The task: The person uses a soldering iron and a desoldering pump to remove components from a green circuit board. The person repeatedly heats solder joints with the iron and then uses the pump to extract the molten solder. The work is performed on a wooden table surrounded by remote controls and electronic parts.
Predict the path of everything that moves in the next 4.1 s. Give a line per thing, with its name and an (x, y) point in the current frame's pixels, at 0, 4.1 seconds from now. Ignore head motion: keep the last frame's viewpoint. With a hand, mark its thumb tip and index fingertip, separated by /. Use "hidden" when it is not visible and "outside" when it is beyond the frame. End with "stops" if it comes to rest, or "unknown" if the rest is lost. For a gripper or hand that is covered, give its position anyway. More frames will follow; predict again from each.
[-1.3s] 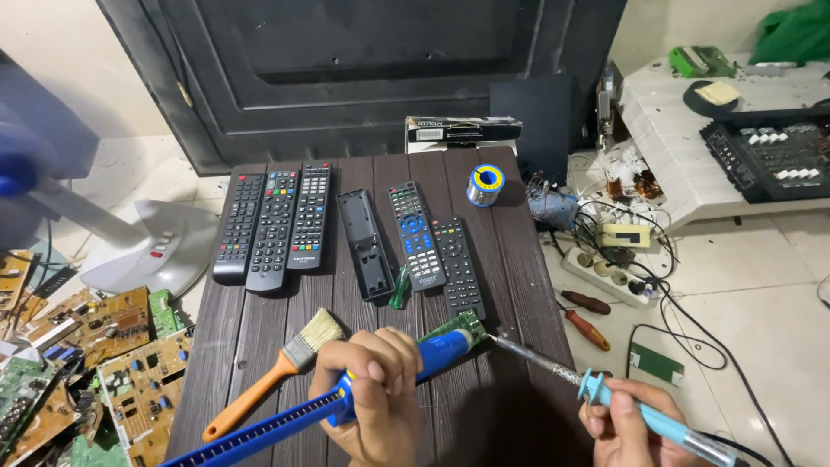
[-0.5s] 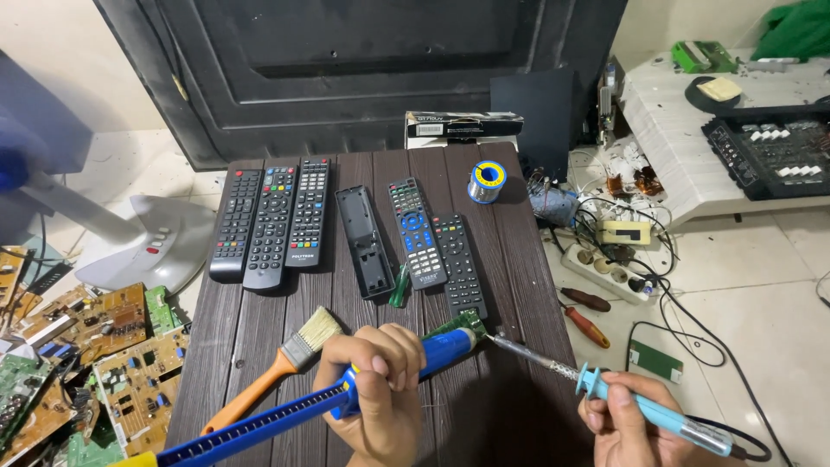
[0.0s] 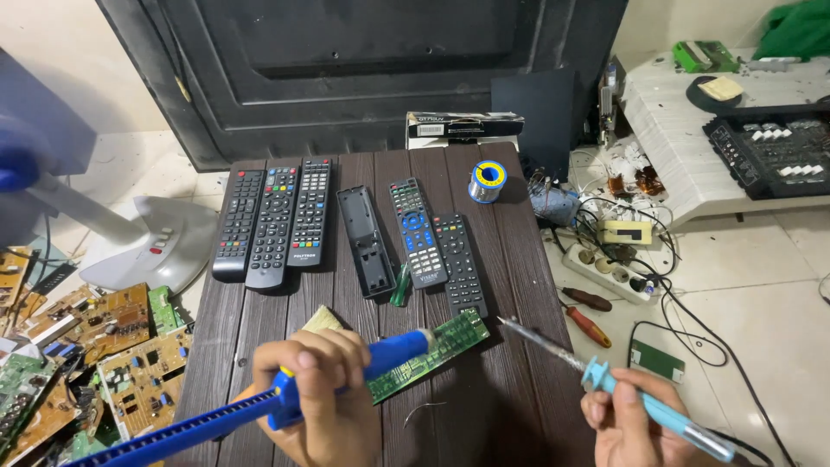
blue and yellow desoldering pump: (281, 401) outside
left hand: (311, 357)/(318, 371) outside/(303, 454)
right hand: (619, 390)/(614, 382) (635, 396)/(627, 390)

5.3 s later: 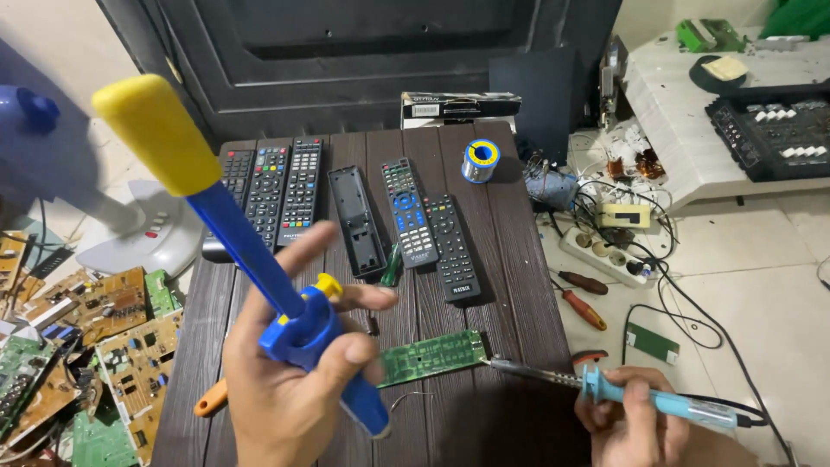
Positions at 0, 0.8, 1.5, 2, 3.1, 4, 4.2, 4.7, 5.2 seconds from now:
blue and yellow desoldering pump: (293, 319) (430, 351) stops
left hand: (368, 337)/(325, 233) (438, 377)/(424, 347) stops
right hand: (635, 379)/(612, 388) (629, 380)/(610, 386) (621, 402)/(612, 400) (633, 404)/(621, 406) (631, 393)/(617, 393) (633, 395)/(618, 393) stops

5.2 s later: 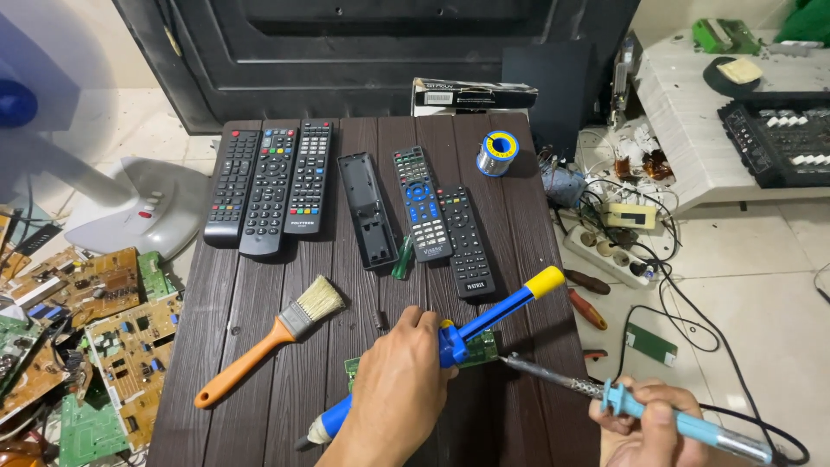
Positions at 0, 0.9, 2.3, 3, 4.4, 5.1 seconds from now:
light blue soldering iron: (619, 400) (617, 398) (617, 401) (618, 400) (603, 422) (592, 419)
right hand: (654, 403)/(637, 400) (650, 399)/(633, 399) (654, 406)/(639, 403) (653, 404)/(638, 401) (616, 428)/(611, 423) (608, 420)/(607, 428)

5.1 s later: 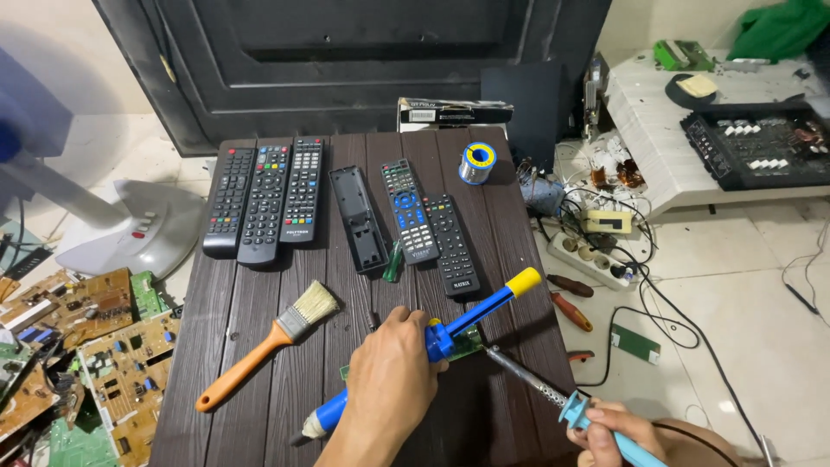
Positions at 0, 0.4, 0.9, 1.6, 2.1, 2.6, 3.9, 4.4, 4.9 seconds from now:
light blue soldering iron: (578, 413) (577, 412) (578, 412) (607, 393) (592, 358) stops
right hand: (593, 412)/(593, 420) (597, 428)/(591, 410) (597, 429)/(593, 415) (629, 392)/(621, 395) (617, 344)/(600, 351) (614, 341)/(596, 346) (612, 349)/(598, 351) stops

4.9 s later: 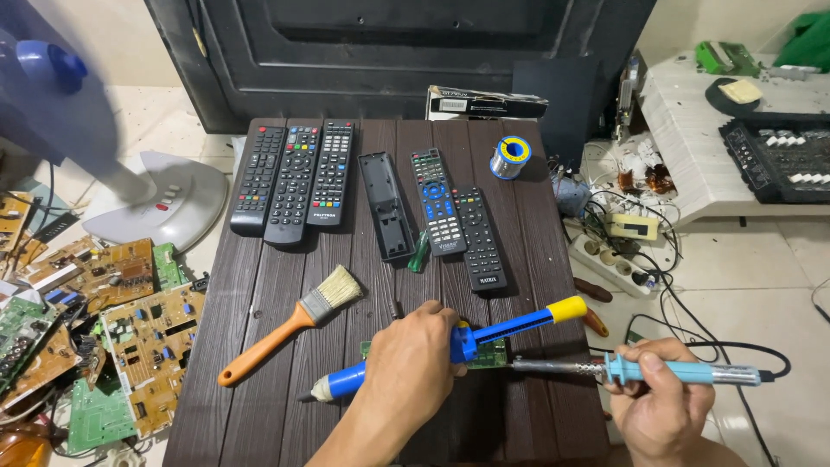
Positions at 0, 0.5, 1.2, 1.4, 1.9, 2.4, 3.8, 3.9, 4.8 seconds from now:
blue and yellow desoldering pump: (456, 346) (457, 346) (456, 346) (456, 345) (457, 345) (457, 345) (453, 352) (453, 357) (451, 365)
light blue soldering iron: (620, 370) (619, 370) (618, 371) (621, 371) (618, 359) (614, 353) (616, 354) (616, 354) (624, 364)
left hand: (455, 372)/(451, 339) (456, 371)/(450, 342) (456, 372)/(452, 340) (455, 371)/(448, 344) (455, 369)/(449, 343) (453, 369)/(449, 342) (458, 373)/(446, 347) (451, 377)/(452, 345) (456, 397)/(451, 346)
right hand: (648, 358)/(632, 359) (646, 358)/(631, 360) (645, 359)/(631, 361) (651, 361)/(635, 360) (645, 344)/(627, 348) (637, 336)/(622, 342) (643, 337)/(625, 343) (643, 337)/(625, 343) (653, 347)/(634, 355)

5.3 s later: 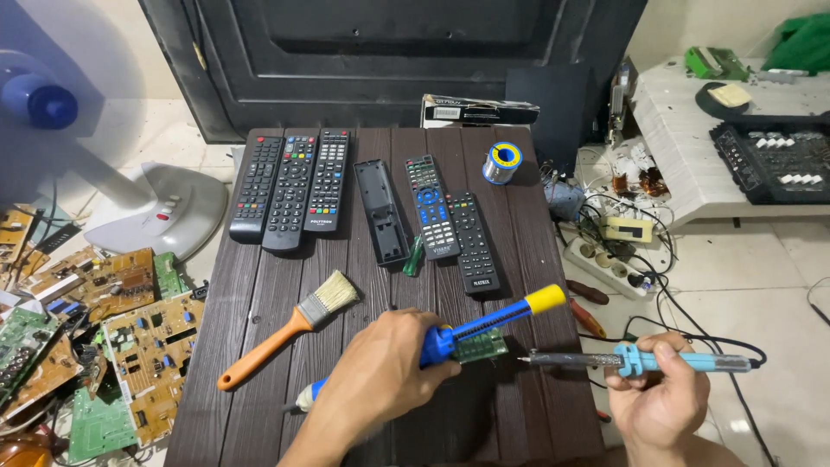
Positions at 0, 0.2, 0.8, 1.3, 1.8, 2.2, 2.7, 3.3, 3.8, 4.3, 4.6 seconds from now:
blue and yellow desoldering pump: (433, 346) (426, 335) (412, 357) (415, 368) (412, 371) (412, 370) (415, 372) (417, 371) stops
light blue soldering iron: (633, 361) (634, 359) (623, 376) (606, 384) (571, 409) (560, 412) (560, 415) (555, 424) (554, 432) stops
long green circuit board: (440, 354) (439, 343) (413, 361) (418, 356) (413, 368) stops
left hand: (453, 371)/(444, 346) (451, 360)/(429, 338) (423, 376)/(421, 350) (438, 374)/(422, 339) (441, 385)/(413, 371) (435, 384)/(411, 363) (427, 384)/(408, 371) stops
right hand: (663, 350)/(646, 350) (665, 350)/(646, 350) (653, 371)/(636, 372) (635, 388)/(620, 374) (589, 422)/(583, 402) (573, 425)/(569, 411) (574, 429)/(573, 410) (563, 437)/(565, 414) (560, 434)/outside (563, 440)/outside (568, 439)/outside

